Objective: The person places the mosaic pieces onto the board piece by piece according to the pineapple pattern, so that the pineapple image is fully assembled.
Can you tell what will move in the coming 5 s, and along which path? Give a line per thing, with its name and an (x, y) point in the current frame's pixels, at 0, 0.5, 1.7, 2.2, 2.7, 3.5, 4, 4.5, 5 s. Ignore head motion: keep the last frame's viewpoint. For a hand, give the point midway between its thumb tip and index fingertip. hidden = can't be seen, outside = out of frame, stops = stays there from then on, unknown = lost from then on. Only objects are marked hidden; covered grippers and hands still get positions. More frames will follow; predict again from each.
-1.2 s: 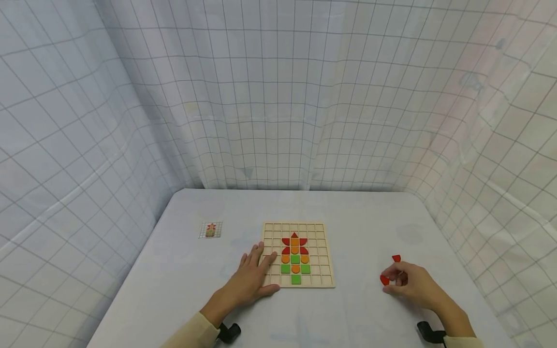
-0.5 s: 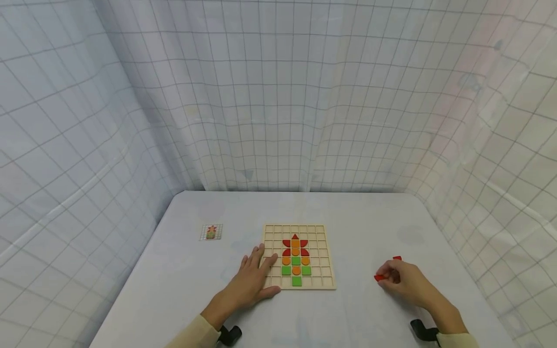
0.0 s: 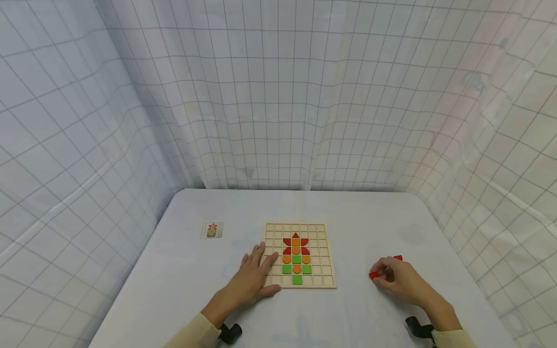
red quarter-circle mosaic piece: (374, 276) (364, 273) (323, 272) (313, 276) (311, 279) (306, 279) stops
right hand: (363, 278) (353, 275) (313, 275) (303, 278) (299, 282) (297, 280) (298, 281) (301, 280) (331, 262)

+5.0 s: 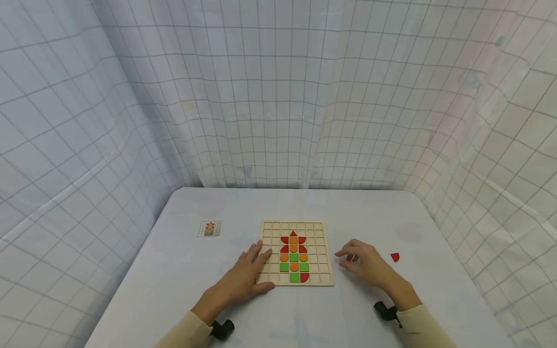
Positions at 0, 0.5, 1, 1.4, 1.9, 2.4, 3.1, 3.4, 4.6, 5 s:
red quarter-circle mosaic piece: (395, 256) (395, 256) (394, 256) (389, 257) (373, 262) (354, 260) (314, 265) (300, 267) (282, 276) (282, 277)
right hand: (329, 261) (364, 255) (376, 259) (372, 260) (364, 261) (344, 260) (304, 264) (290, 265) (271, 274) (271, 279)

